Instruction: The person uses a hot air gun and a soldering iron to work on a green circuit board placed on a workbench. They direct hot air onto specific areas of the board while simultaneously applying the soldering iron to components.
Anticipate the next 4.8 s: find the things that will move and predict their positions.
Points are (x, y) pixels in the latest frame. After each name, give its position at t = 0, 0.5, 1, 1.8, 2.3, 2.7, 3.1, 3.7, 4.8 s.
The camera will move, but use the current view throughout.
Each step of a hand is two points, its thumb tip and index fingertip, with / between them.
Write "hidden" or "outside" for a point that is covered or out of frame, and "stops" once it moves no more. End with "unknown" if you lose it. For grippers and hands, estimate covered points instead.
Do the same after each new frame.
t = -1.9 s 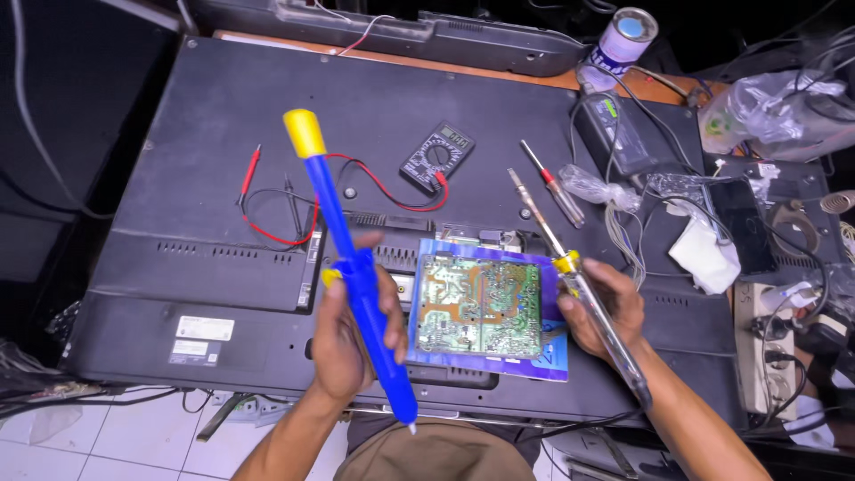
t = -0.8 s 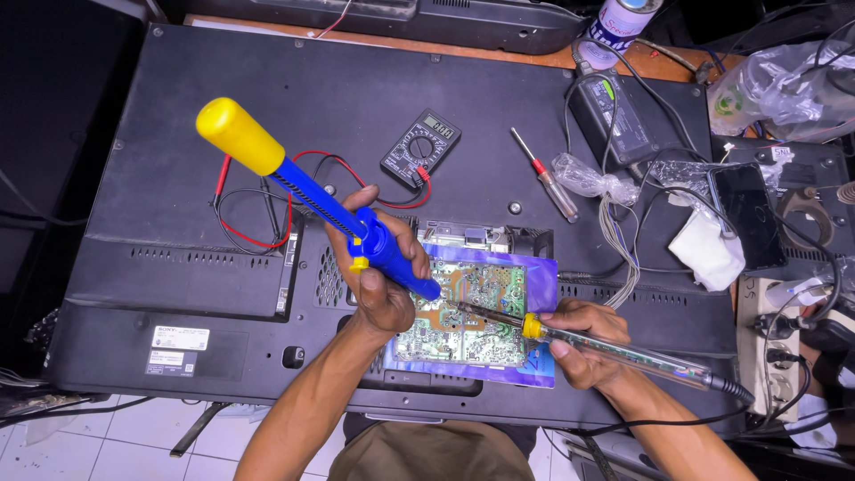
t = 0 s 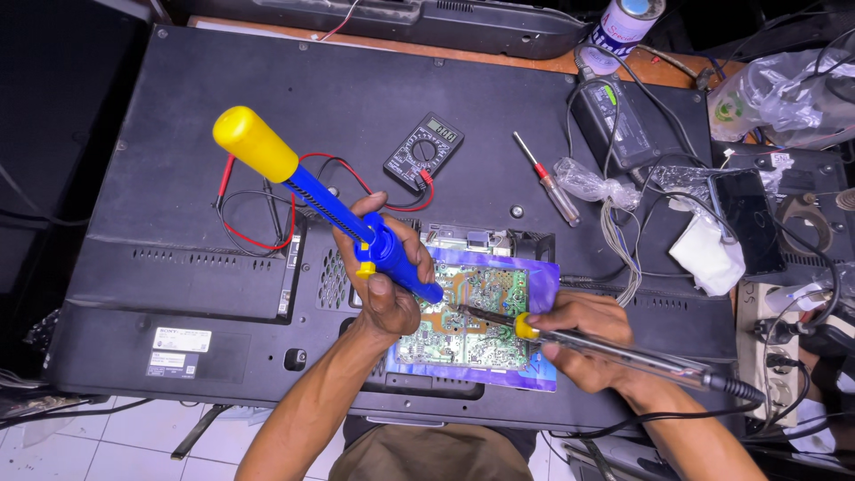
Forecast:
soldering iron with clear handle and yellow collar: (584, 342) (560, 327) (579, 339) (584, 347) (584, 345) (587, 344) (584, 353) (582, 364) (586, 354)
right hand: (545, 344)/(537, 328) (523, 334)/(506, 322) (541, 337)/(530, 318) (546, 344)/(538, 328) (547, 338)/(541, 324) (550, 337)/(542, 324) (546, 347)/(539, 334) (543, 356)/(529, 339) (548, 349)/(534, 330)

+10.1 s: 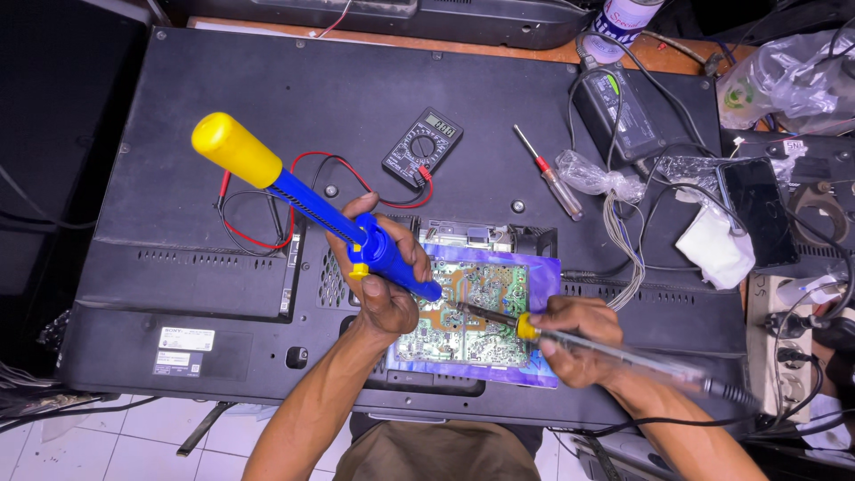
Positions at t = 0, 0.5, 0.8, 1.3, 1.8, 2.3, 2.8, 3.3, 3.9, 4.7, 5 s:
blue and yellow desoldering pump: (363, 239) (360, 245) (364, 241) (363, 243) (362, 242) (376, 249) (440, 294) (486, 381) (458, 447) (461, 441) (369, 357)
soldering iron with clear handle and yellow collar: (583, 343) (584, 343) (585, 348) (585, 353) (585, 351) (585, 350) (652, 318) (687, 286) (592, 408) (608, 346) (603, 370)
left hand: (369, 281)/(370, 201) (363, 285)/(363, 203) (369, 283)/(368, 200) (366, 282)/(367, 202) (364, 283)/(365, 202) (379, 287)/(380, 207) (444, 338)/(472, 266) (499, 426)/(499, 336) (433, 462)/(476, 408) (467, 469)/(480, 420) (344, 403)/(407, 334)
right hand: (543, 340)/(534, 328) (546, 340)/(531, 325) (545, 343)/(533, 329) (545, 349)/(530, 333) (546, 346)/(531, 331) (544, 345)/(531, 331) (622, 315)/(619, 294) (673, 329)/(700, 294) (616, 461)/(565, 397) (597, 374)/(614, 315) (568, 362)/(571, 329)

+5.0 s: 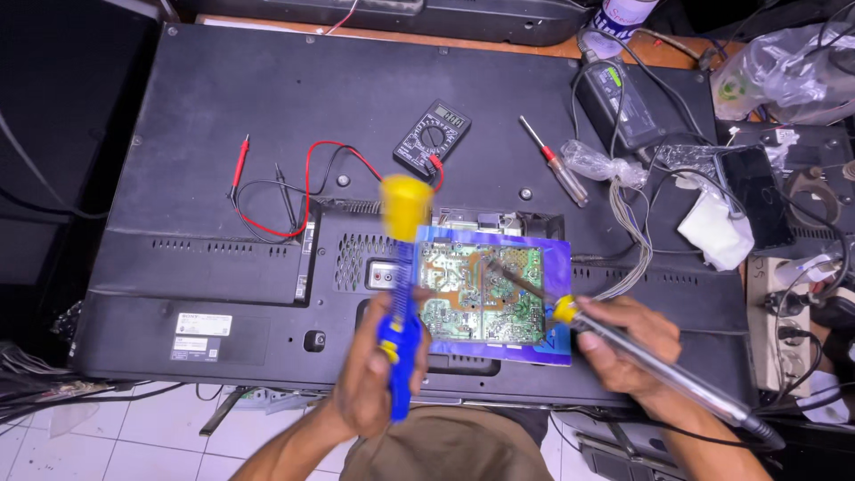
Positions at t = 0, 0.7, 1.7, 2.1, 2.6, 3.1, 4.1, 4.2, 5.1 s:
blue and yellow desoldering pump: (399, 325) (400, 230) (396, 226) stops
soldering iron with clear handle and yellow collar: (617, 342) (598, 354) (598, 348) (593, 351) (587, 324) (602, 324) (601, 324) (601, 325) (603, 306)
left hand: (382, 362)/(432, 306) (389, 273)/(408, 195) (384, 267)/(406, 193) (387, 267)/(409, 192) (383, 274)/(405, 190) stops
right hand: (583, 335)/(584, 305) (564, 342)/(555, 322) (560, 338)/(552, 321) (557, 339)/(536, 325) (541, 311)/(532, 310) (561, 315)/(548, 307) (559, 316)/(544, 311) (555, 316)/(543, 314) (558, 297)/(549, 293)

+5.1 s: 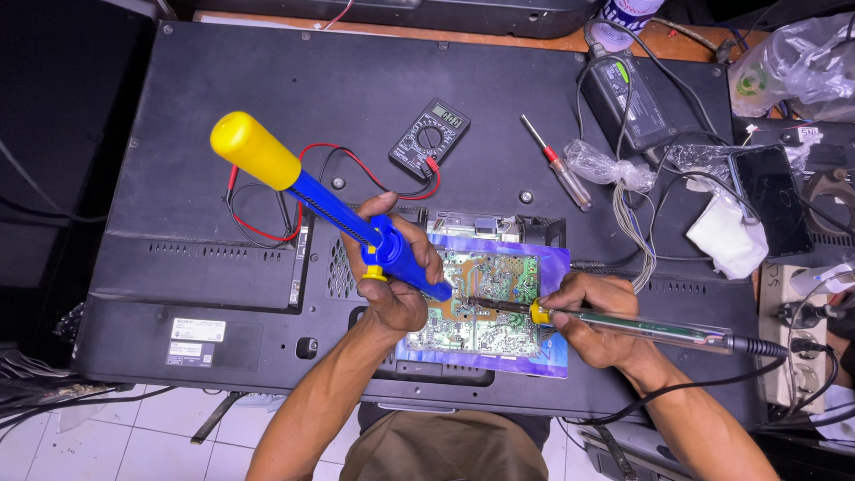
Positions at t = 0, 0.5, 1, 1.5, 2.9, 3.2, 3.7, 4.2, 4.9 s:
right hand: (551, 312)/(543, 306) (554, 313)/(546, 307) (556, 314)/(545, 309) (557, 313)/(546, 309) (555, 316)/(544, 311) (556, 317)/(546, 312) (555, 318)/(546, 314) (547, 325)/(537, 322) (546, 321)/(536, 318)

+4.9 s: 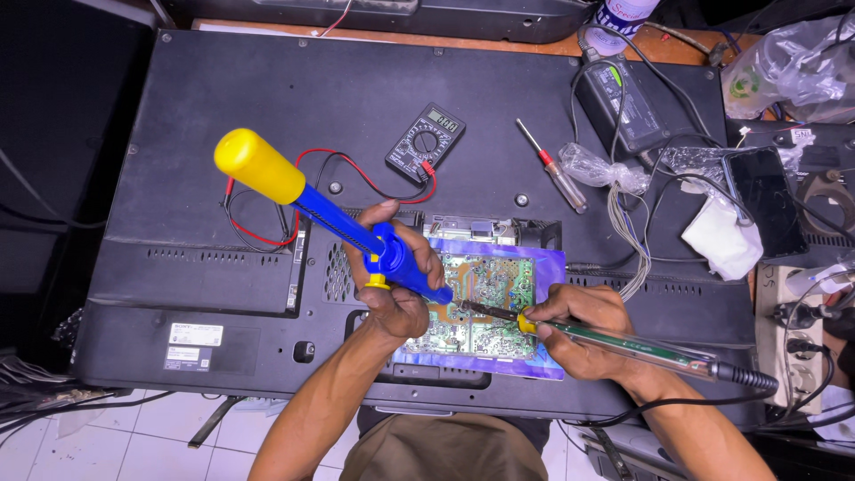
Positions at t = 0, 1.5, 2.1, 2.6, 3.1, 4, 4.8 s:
blue and yellow desoldering pump: (379, 249) (491, 397) (342, 447) (387, 433) (506, 435) (332, 233) (351, 231)
soldering iron with clear handle and yellow collar: (589, 337) (708, 316) (546, 358) (479, 427) (624, 365) (621, 294) (597, 288)
left hand: (359, 303)/(386, 210) (509, 458)/(496, 361) (481, 440)/(482, 393) (502, 434)/(503, 411) outside/(524, 412) (294, 248)/(347, 184) (330, 272)/(354, 190)
right hand: (540, 322)/(531, 319) (757, 355)/(724, 298) (567, 409)/(537, 370) (492, 467)/(470, 454) (643, 424)/(603, 381) (584, 293)/(580, 267) (564, 287)/(560, 280)

